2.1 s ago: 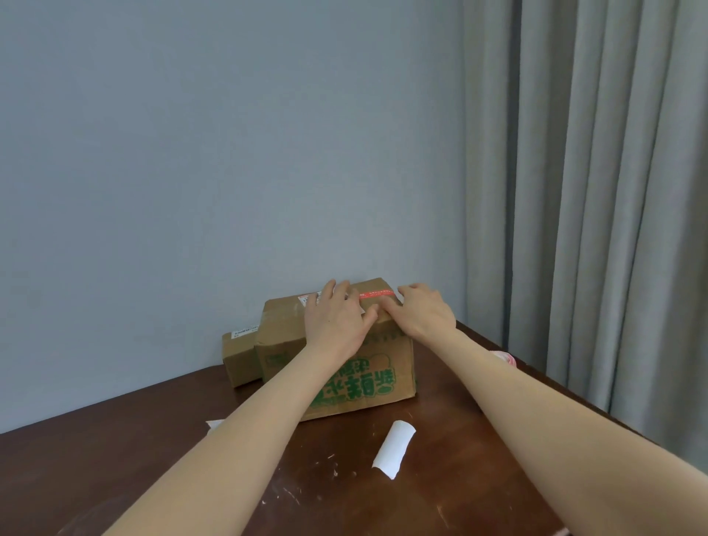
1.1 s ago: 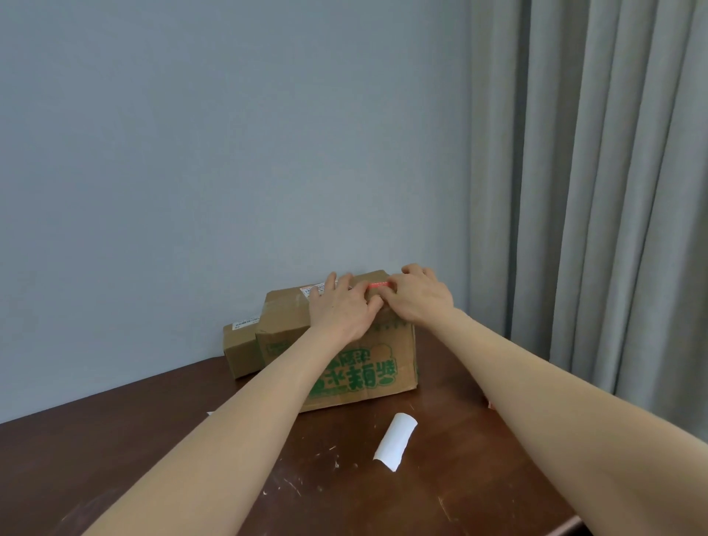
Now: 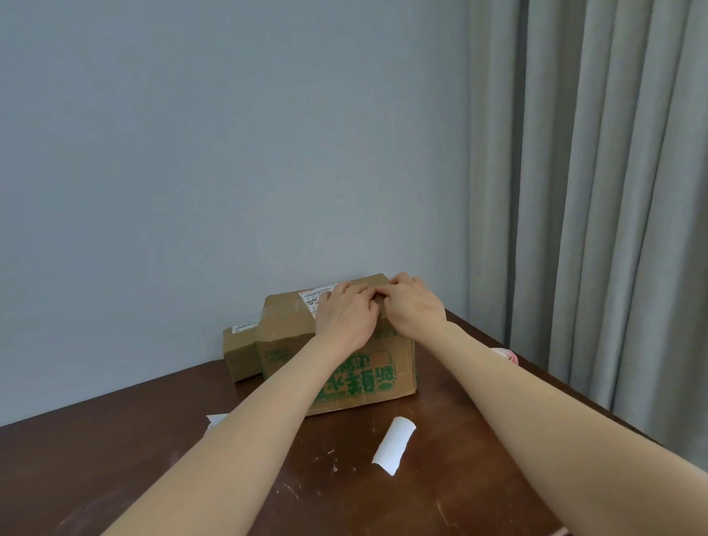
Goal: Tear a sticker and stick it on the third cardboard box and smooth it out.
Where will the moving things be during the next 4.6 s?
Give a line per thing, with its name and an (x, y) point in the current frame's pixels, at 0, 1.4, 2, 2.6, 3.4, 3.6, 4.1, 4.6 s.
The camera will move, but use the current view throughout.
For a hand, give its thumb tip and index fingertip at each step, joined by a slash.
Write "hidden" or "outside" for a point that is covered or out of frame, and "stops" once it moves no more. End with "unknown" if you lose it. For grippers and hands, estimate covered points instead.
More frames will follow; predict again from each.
large cardboard box with green print: (337, 347) (337, 347) (337, 347) (337, 347) (337, 347) (339, 347) (334, 352) (309, 340)
left hand: (370, 293)/(374, 283) (369, 295)/(352, 299) (368, 295)/(368, 287) (360, 295)/(360, 290) (352, 295)/(353, 287) (278, 288)/(270, 273) (239, 319)/(252, 341) (208, 287)/(223, 316)
right hand: (389, 292)/(375, 288) (389, 291)/(406, 311) (380, 289)/(374, 295) (383, 288)/(386, 297) (375, 291)/(378, 291) (375, 282)/(405, 277) (366, 336)/(388, 321) (360, 280)/(375, 289)

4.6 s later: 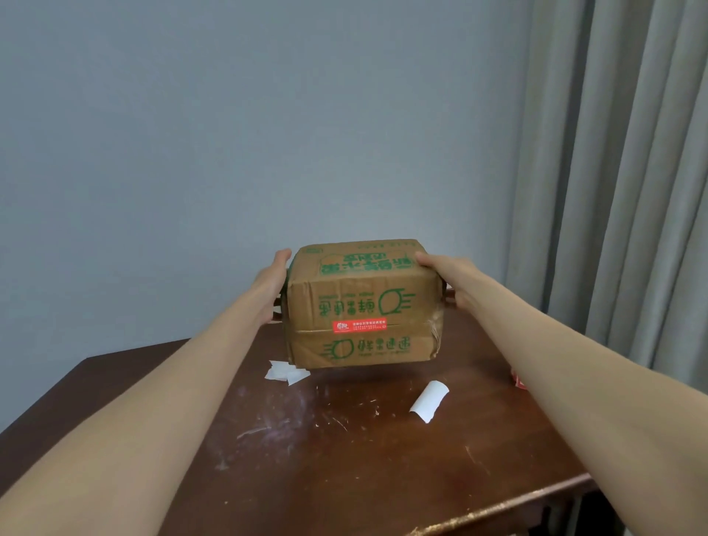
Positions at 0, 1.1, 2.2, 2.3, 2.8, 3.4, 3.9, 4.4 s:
large cardboard box with green print: (364, 304) (229, 293) (220, 316) stops
curled white backing paper: (429, 400) (429, 400) (429, 400) (429, 400) (429, 402) (394, 369) (416, 360) (441, 349)
crumpled white backing paper: (287, 372) (287, 372) (287, 372) (287, 372) (320, 371) (369, 366) hidden hidden
left hand: (287, 249)/(292, 278) (132, 241)/(140, 264) (233, 288)/(228, 267) (273, 307)/(279, 293) (324, 380)/(314, 363) (365, 378)/(372, 369) (403, 352)/(407, 353) (439, 357)/(435, 348)
right hand: (413, 255)/(425, 266) (291, 260)/(298, 273) (312, 309)/(320, 297) (330, 318)/(335, 303) (412, 396)/(439, 383) (402, 370)/(394, 367) (397, 342)/(396, 352) (437, 361)/(430, 356)

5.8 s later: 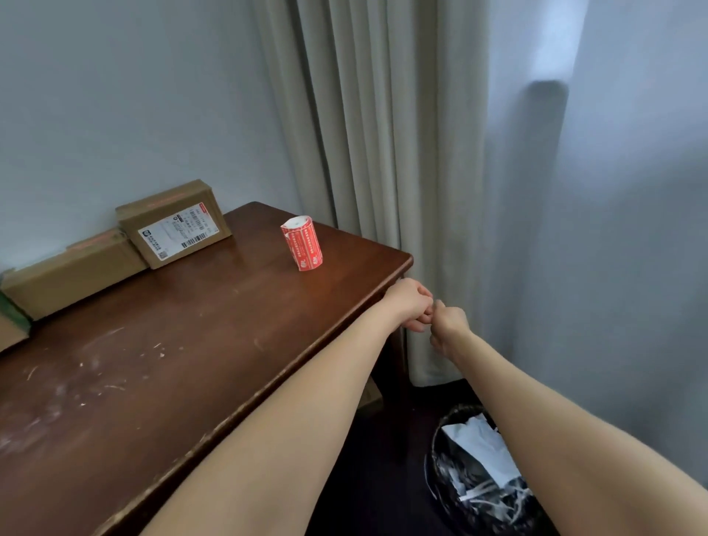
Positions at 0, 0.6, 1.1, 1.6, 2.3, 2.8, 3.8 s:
roll of red stickers: (302, 243) (302, 243) (302, 243) (302, 243) (302, 243) (297, 237) (245, 210)
left hand: (423, 298)/(431, 297) (440, 377)/(446, 377) (438, 371)/(439, 372) (433, 303)/(439, 300) (269, 251)/(280, 246) (295, 246)/(288, 237) (204, 244)/(214, 237)

